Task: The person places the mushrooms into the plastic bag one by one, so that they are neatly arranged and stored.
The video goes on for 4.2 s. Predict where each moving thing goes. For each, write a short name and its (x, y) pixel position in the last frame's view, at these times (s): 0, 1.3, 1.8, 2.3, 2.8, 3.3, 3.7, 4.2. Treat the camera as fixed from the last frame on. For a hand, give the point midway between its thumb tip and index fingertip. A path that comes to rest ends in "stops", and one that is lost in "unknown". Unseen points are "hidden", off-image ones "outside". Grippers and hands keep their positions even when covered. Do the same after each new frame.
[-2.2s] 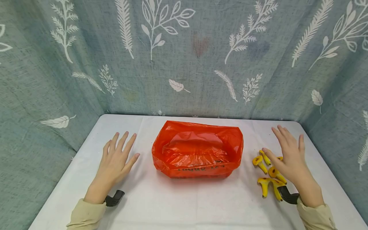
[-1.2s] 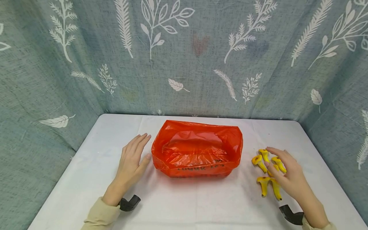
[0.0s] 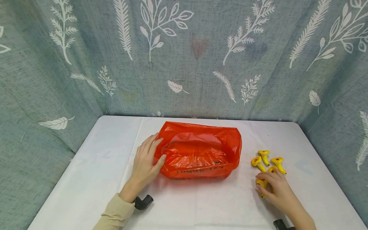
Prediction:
yellow chanterelle mushroom: (262, 185) (260, 189) (258, 187) (255, 186) (252, 185) (249, 182) (249, 175) (248, 167)
right hand: (249, 181) (247, 183) (247, 181) (245, 180) (243, 178) (240, 175) (240, 169) (240, 162)

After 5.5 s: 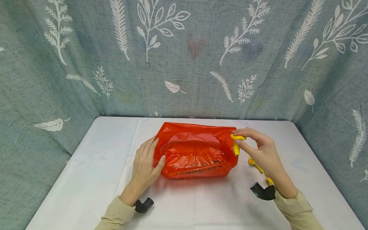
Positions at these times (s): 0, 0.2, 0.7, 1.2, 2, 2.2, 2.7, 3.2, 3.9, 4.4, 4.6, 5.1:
yellow chanterelle mushroom: (237, 143) (234, 140) (225, 132) (214, 124) (193, 123) (189, 125) (182, 136) (183, 142) (180, 146) stops
right hand: (228, 139) (225, 135) (215, 127) (204, 119) (183, 120) (179, 123) (173, 134) (175, 140) (171, 143) (174, 141) (173, 143) (172, 144)

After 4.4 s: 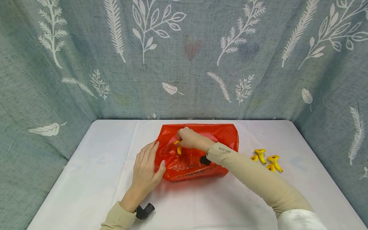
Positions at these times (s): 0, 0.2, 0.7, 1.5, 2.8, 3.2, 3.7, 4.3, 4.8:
right hand: (172, 143) (172, 145) (170, 146) (172, 145) (171, 142) (177, 136) (196, 130) (237, 124) (259, 124)

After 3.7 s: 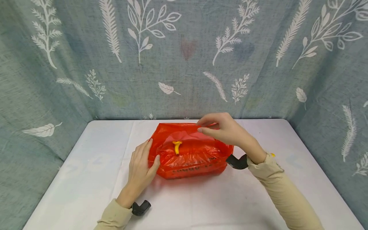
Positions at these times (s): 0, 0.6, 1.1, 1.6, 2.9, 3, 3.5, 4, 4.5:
right hand: (191, 129) (232, 122) (254, 123) (256, 131) (248, 151) (247, 150) (248, 150) (248, 149) (249, 148)

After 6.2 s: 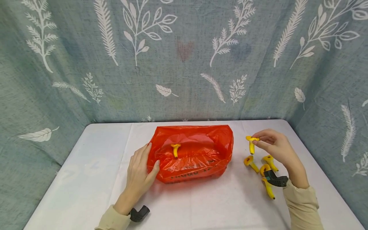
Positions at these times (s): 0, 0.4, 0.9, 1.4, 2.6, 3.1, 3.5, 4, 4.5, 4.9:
yellow chanterelle mushroom: (252, 144) (248, 143) (242, 142) (231, 138) (211, 128) (202, 127) (196, 131) (190, 139) (188, 142) (187, 146)
right hand: (245, 140) (241, 140) (236, 139) (226, 136) (203, 124) (193, 124) (187, 129) (182, 136) (180, 140) (182, 141)

